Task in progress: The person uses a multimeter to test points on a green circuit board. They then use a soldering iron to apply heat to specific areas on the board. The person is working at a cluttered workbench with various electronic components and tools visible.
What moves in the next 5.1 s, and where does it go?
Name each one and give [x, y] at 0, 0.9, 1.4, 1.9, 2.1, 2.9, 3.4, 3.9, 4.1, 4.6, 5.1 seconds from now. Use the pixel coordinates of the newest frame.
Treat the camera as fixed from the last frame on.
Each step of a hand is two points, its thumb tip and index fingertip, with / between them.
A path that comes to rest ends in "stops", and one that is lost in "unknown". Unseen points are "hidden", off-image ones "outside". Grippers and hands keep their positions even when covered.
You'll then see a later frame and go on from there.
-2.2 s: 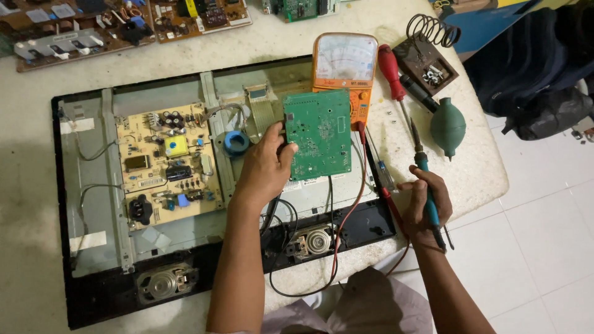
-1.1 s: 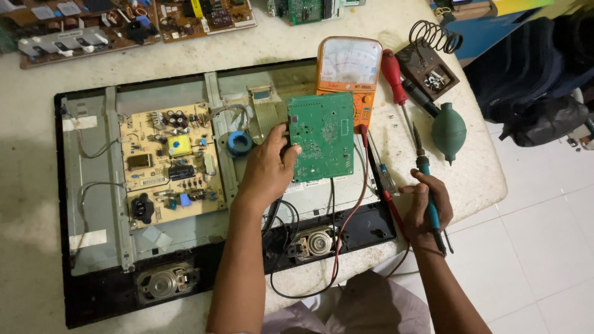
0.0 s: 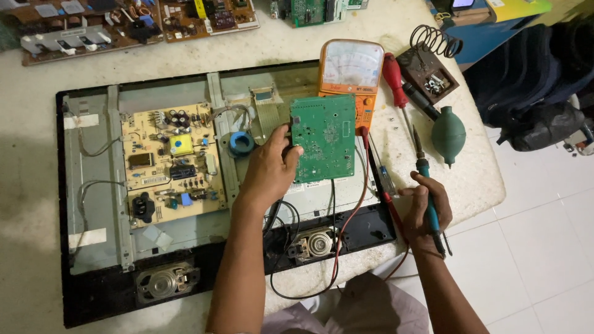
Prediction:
teal-handled soldering iron: [427, 189] [434, 190] [363, 201] stops
right hand: [425, 185]/[418, 177] [435, 187]/[427, 175] [366, 203]/[359, 184] [365, 202]/[357, 187] [362, 201]/[354, 186] [360, 200]/[352, 185] [363, 202]/[355, 187] [364, 200]/[355, 187] [362, 201]/[353, 188] [365, 204]/[356, 191] [360, 202]/[352, 187]

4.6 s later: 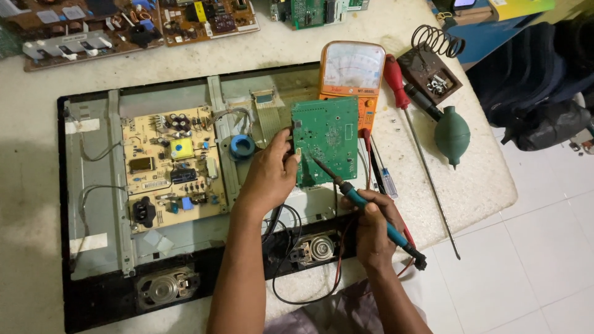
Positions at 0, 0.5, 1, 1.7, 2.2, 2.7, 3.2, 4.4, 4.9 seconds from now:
teal-handled soldering iron: [366, 207] [364, 207] [365, 207] [365, 207] [365, 207] [364, 208] [364, 207] [424, 143] [418, 143]
right hand: [368, 206]/[359, 193] [363, 205]/[355, 189] [364, 204]/[355, 190] [366, 205]/[359, 193] [361, 206]/[353, 192] [366, 207]/[358, 194] [366, 205]/[357, 192] [404, 142]/[407, 139] [404, 146]/[402, 142]

